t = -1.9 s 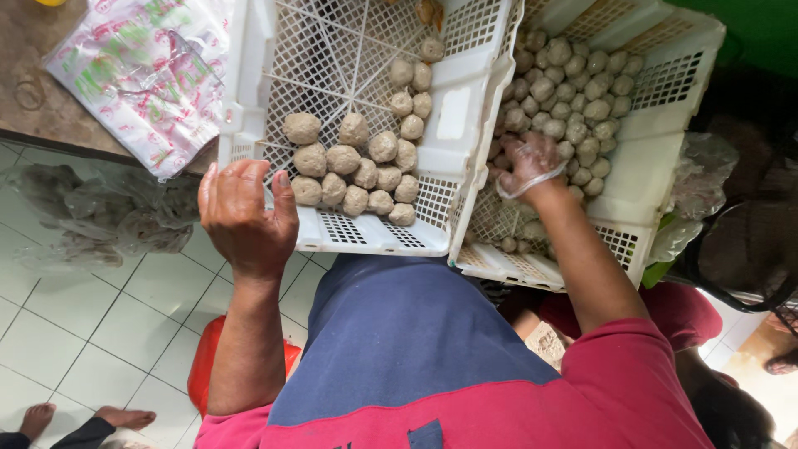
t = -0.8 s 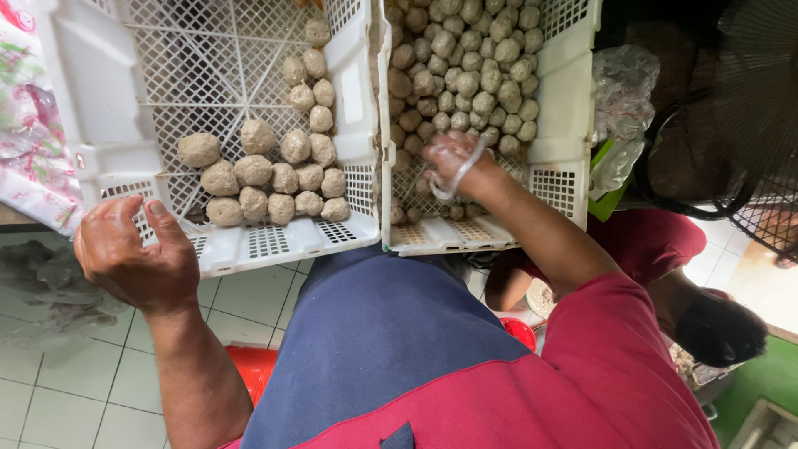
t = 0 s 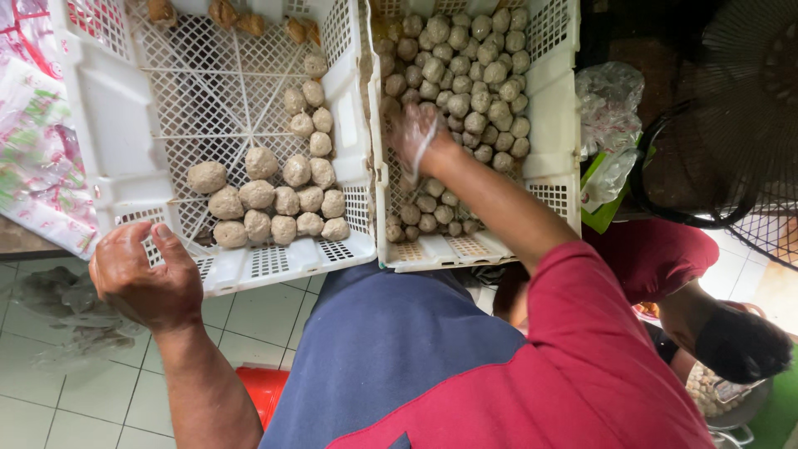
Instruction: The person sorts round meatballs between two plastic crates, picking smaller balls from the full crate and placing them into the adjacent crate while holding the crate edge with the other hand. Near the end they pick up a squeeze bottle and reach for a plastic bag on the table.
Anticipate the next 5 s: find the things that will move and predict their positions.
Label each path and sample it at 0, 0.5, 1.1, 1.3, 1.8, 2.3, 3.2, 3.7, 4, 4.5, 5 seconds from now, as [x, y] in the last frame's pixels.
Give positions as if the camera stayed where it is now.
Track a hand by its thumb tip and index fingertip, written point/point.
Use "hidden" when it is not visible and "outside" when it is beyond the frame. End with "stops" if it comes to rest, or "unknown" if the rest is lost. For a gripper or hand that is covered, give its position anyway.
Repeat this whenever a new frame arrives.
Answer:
small round meatball: hidden hidden hidden hidden [471, 186] [437, 197] hidden hidden hidden hidden hidden
left hand: [160, 239]/[155, 238] [158, 236]/[155, 236] [162, 231]/[152, 228] [157, 232]/[148, 232] [145, 236]/[138, 234] [138, 247]/[136, 246] [135, 250]/[136, 246] [153, 244]/[152, 245] [156, 247]/[153, 246] [151, 243]/[149, 245] [141, 246]/[141, 245]
right hand: [405, 154]/[411, 139] [462, 144]/[465, 132] [388, 119]/[390, 115] [421, 149]/[425, 136] [456, 172]/[455, 184] [441, 213]/[437, 183] [430, 216]/[407, 181] [431, 195]/[434, 198] [442, 162]/[440, 164] [409, 189]/[407, 191] [422, 171]/[418, 183]

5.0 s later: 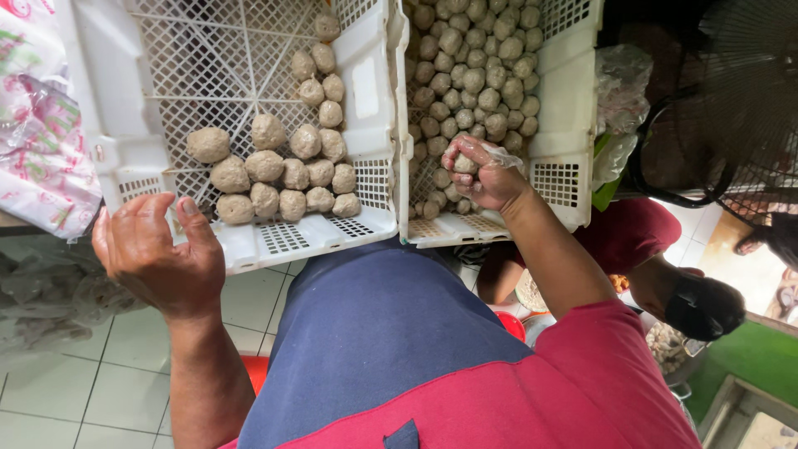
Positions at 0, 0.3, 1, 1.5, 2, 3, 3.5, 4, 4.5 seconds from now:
left hand: [180, 210]/[176, 210] [177, 215]/[173, 213] [183, 206]/[178, 205] [204, 185]/[195, 191] [206, 182]/[195, 191] [191, 255]/[173, 231] [198, 246]/[180, 222] [241, 216]/[217, 197] [246, 205]/[223, 204]
right hand: [461, 141]/[456, 154] [450, 150]/[441, 155] [426, 141]/[421, 118] [445, 36]/[451, 9] [503, 9]/outside [534, 205]/[539, 201] [548, 198]/[545, 191] [475, 125]/[509, 86] [505, 155]/[506, 128]

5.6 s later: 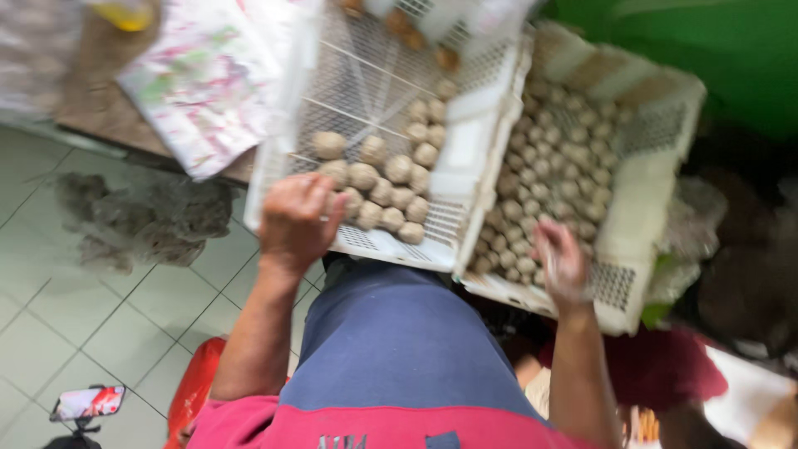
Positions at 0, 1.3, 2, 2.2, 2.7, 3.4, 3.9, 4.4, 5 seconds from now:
left hand: [344, 197]/[330, 185] [177, 184]/[188, 169] [223, 177]/[225, 151] [263, 127]/[253, 106] [304, 112]/[273, 71] [316, 115]/[272, 75] [322, 106]/[279, 69] stops
right hand: [538, 238]/[539, 225] [523, 245]/[528, 243] [524, 238]/[533, 236] [525, 241]/[534, 238] [528, 245]/[535, 240] [575, 139]/[607, 124] [612, 95]/[628, 85] [555, 109]/[567, 118] [517, 143]/[528, 124]

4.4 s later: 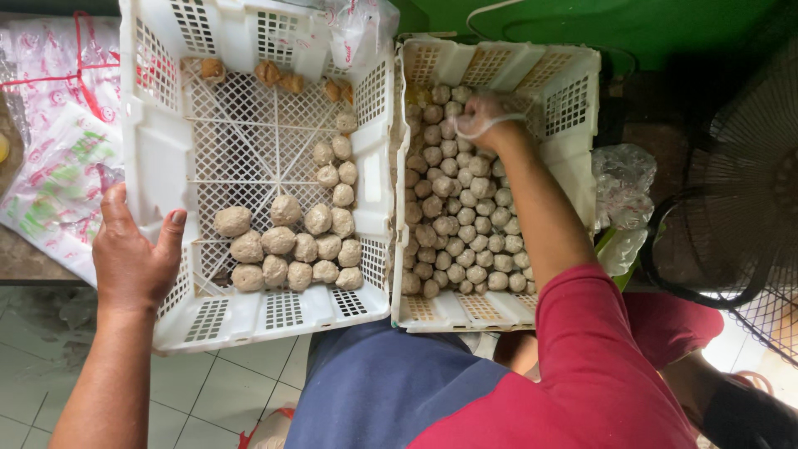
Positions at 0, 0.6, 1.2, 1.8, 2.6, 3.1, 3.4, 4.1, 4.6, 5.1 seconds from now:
squeeze bottle of yellow oil: [2, 147] [2, 147] [2, 147] [2, 147] [2, 147] [2, 147] [2, 147] outside [408, 221] [440, 203]
left hand: [184, 210]/[124, 190] [182, 212]/[124, 192] [177, 220]/[116, 197] [120, 269]/[96, 252] [63, 372]/[51, 359] [21, 269]/outside outside outside [390, 276]/[398, 236] [431, 236]/[438, 209]
right hand: [450, 125]/[468, 125] [421, 170]/[431, 143] [409, 181]/[406, 161] [522, 277]/[525, 266] [462, 289]/[472, 277] [430, 268]/[440, 261] [412, 264]/[429, 259] [420, 294]/[438, 286] [549, 404]/[555, 379] [591, 383]/[596, 360]

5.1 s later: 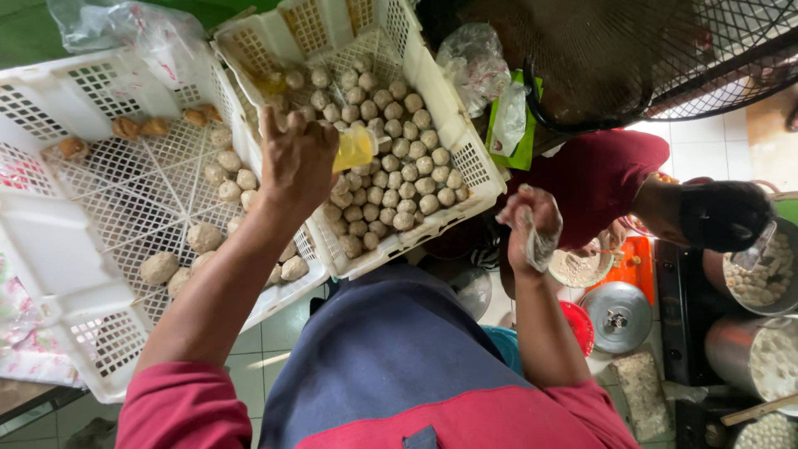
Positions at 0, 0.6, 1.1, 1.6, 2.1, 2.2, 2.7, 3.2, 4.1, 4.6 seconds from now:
squeeze bottle of yellow oil: [348, 148] [338, 145] [311, 201] [290, 268] [330, 119] [359, 123] [390, 150] [269, 263] [38, 396] outside
left hand: [323, 161]/[312, 131] [317, 154]/[309, 130] [326, 214]/[284, 179] [296, 269]/[244, 240] [302, 127]/[292, 114] [330, 140]/[323, 108] [375, 159]/[363, 135] [289, 256]/[242, 227] outside outside
right hand: [523, 209]/[523, 191] [468, 179]/[469, 166] [383, 191]/[364, 157] [390, 232]/[365, 208] [489, 165]/[494, 152] [498, 178]/[504, 163] [490, 178]/[495, 164] [366, 158]/[379, 113] [331, 194]/[334, 170] [345, 197]/[355, 185]

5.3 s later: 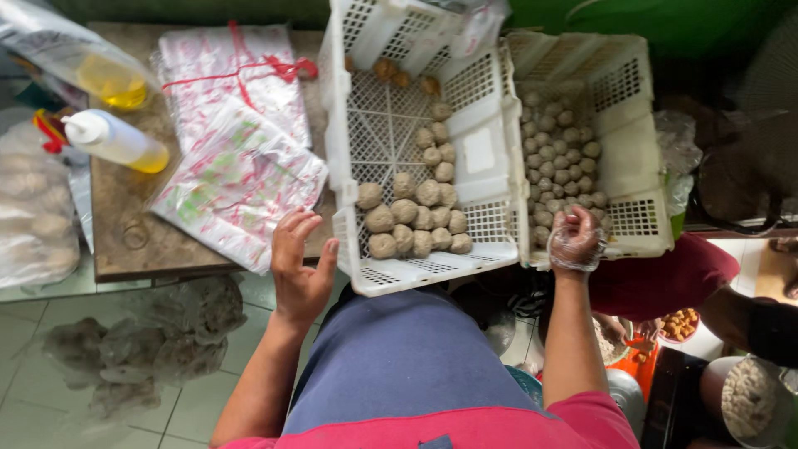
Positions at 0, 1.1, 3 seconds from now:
crumpled clear plastic bag with pink print: [478, 24] [486, 9] [483, 236]
left hand: [333, 240]/[316, 217] outside unknown
right hand: [556, 209]/[571, 203] [569, 216]/[582, 213] [558, 237]/[558, 227]

